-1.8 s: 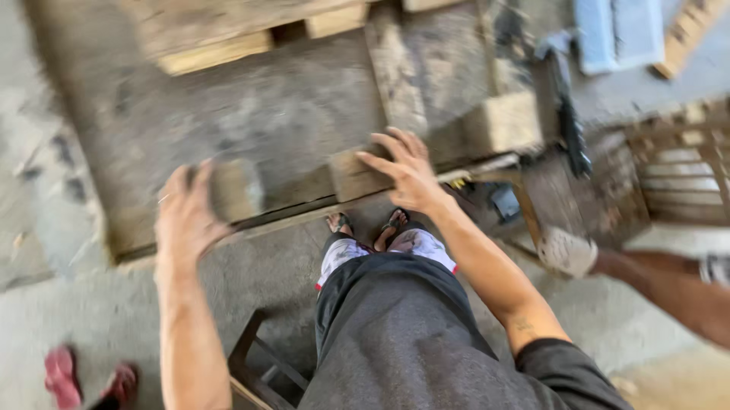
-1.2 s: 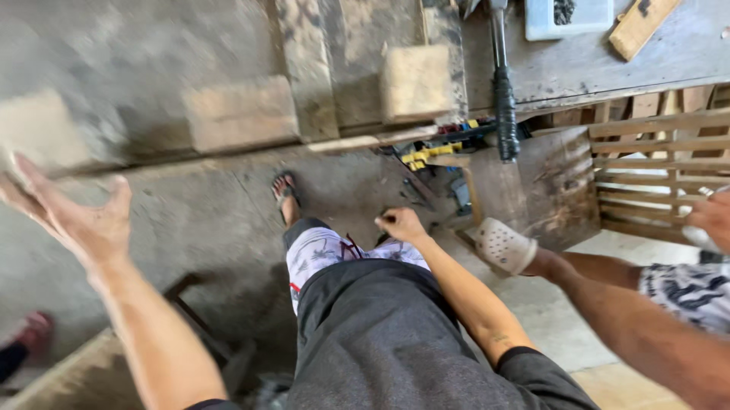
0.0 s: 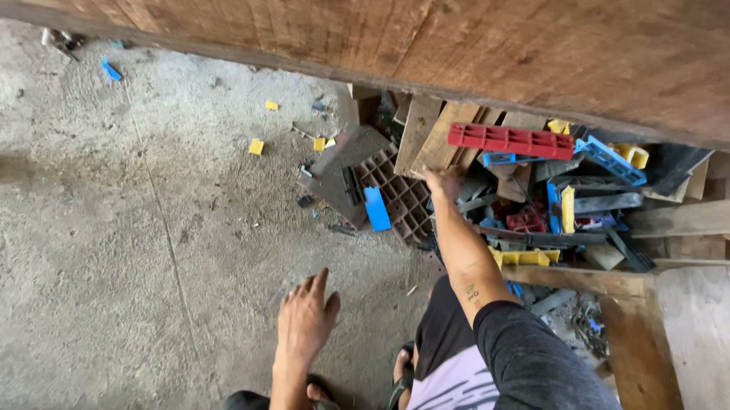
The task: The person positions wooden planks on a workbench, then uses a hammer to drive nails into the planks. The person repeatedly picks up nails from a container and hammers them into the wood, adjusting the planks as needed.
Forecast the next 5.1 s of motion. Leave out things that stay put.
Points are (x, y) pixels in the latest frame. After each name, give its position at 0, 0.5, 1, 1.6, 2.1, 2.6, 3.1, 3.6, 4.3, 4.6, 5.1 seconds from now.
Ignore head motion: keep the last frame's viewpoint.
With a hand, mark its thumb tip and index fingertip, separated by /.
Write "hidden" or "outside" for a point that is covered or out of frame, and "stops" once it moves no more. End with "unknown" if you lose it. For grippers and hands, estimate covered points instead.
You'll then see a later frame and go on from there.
long wooden plank: (444, 137) (420, 121) (354, 258) hidden hidden outside hidden outside hidden hidden hidden
left hand: (337, 292)/(323, 264) (355, 291)/(345, 259) (281, 369)/(281, 339) outside unknown
right hand: (410, 153)/(454, 150) (402, 119)/(406, 118) (335, 367)/(334, 334) unknown

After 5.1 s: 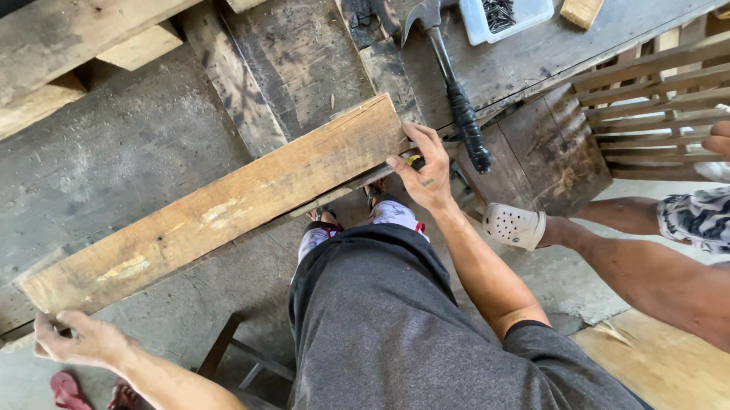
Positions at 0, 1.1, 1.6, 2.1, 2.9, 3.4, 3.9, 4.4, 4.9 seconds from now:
long wooden plank: (226, 207) (260, 183) (274, 178) (261, 185) (234, 203) (212, 226) (212, 226) (219, 214) (202, 254)
left hand: (63, 317)/(32, 309) (360, 188)/(327, 107) (359, 184)/(331, 110) (373, 184)/(334, 107) (371, 173)/(335, 102) (290, 210)/(261, 199) (200, 240)/(166, 230) (70, 272)/(55, 276) outside
right hand: (386, 159)/(406, 124) (439, 141)/(440, 115) (399, 166)/(374, 86) (423, 162)/(400, 82) (434, 178)/(426, 147) (418, 165)/(419, 123) (411, 183)/(423, 140) (411, 129)/(421, 103) (461, 124)/(464, 86)

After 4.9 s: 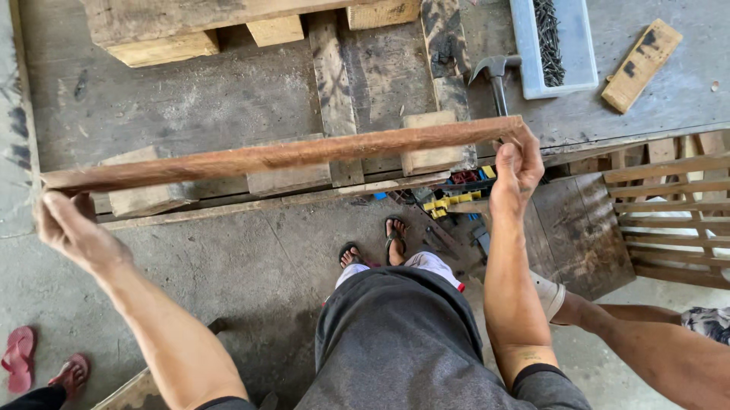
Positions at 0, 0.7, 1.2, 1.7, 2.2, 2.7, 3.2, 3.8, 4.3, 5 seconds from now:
long wooden plank: (291, 154) (301, 149) (303, 146) (282, 164) (290, 160) (346, 149) (286, 156) (288, 165) (295, 162) (277, 168)
left hand: (40, 185)/(67, 200) (267, 175)/(239, 149) (216, 151)/(186, 135) (55, 186)/(37, 175) (132, 178)/(107, 166) unknown
right hand: (508, 149)/(514, 126) (396, 174)/(421, 135) (443, 152)/(466, 125) (499, 135)/(526, 112) (454, 118)/(466, 115) (407, 168)/(427, 136) (452, 173)/(470, 152) (455, 177)/(467, 153) (457, 169)/(466, 149) (480, 186)/(482, 188)

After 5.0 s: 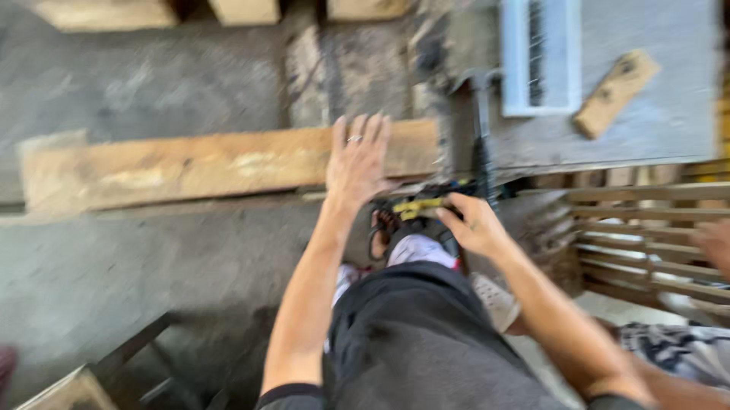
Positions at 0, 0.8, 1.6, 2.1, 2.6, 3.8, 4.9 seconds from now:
long wooden plank: (234, 164) (238, 164) (239, 159) (247, 156) (247, 156) (237, 156) (235, 158)
left hand: (399, 191)/(385, 116) (393, 192)/(384, 122) (368, 171)/(367, 149) (430, 183)/(423, 162) (314, 205)/(321, 202) (146, 185)/(158, 173) (259, 218)/(268, 214)
right hand: (451, 199)/(453, 200) (517, 73)/(526, 57) (510, 72)/(519, 61) (463, 144)/(464, 130) (423, 158)/(429, 132) (416, 178)/(424, 127) (428, 193)/(436, 173)

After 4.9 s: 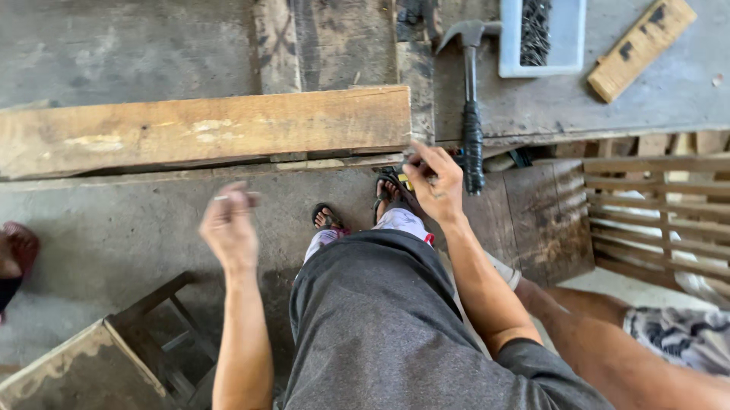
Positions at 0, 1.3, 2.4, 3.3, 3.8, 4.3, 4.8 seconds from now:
long wooden plank: (205, 129) (217, 112) (231, 127) (217, 129) (214, 126) (213, 129) (213, 132)
left hand: (233, 191)/(244, 187) (180, 116)/(175, 101) (353, 121)/(349, 112) (356, 145)/(333, 91) (343, 152)/(345, 86) (347, 154)/(348, 87) (358, 159)/(356, 93)
right hand: (412, 165)/(419, 143) (387, 120)/(380, 99) (399, 157)/(401, 136) (372, 150)/(405, 106) (362, 160)/(394, 114) (381, 142)/(398, 115) (403, 142)/(404, 125)

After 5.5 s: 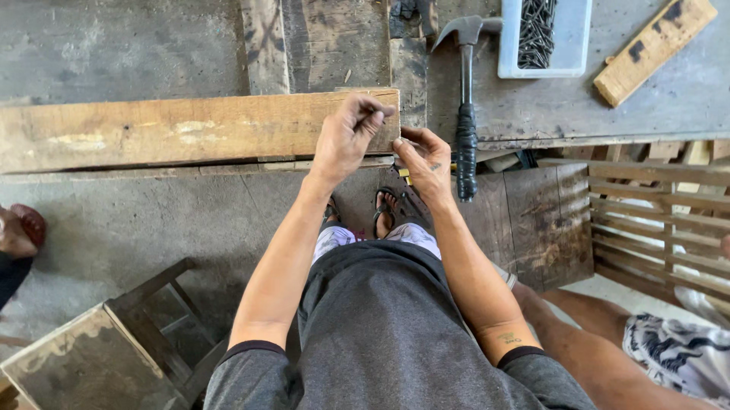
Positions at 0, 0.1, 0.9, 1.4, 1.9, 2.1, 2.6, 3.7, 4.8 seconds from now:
claw hammer with black grip: (467, 105) (467, 105) (497, 111) (470, 187) (471, 192) (483, 207) (459, 230) (635, 259) (618, 333)
steel nail: (373, 115) (381, 122) (383, 125) stops
left hand: (380, 114)/(381, 110) (389, 127)/(387, 118) (381, 131)/(385, 122) (388, 129)/(395, 117) (399, 132)/(402, 119) (379, 162)/(362, 69) (336, 169)/(326, 84) (365, 162)/(350, 81) (378, 162)/(360, 84)
right hand: (395, 142)/(397, 131) (397, 143)/(398, 130) (489, 103)/(486, 93) (466, 188)/(466, 153) (466, 192)/(463, 164) (485, 208)/(478, 187) (463, 221)/(451, 205) (624, 291)/(589, 244) (630, 320)/(613, 277)

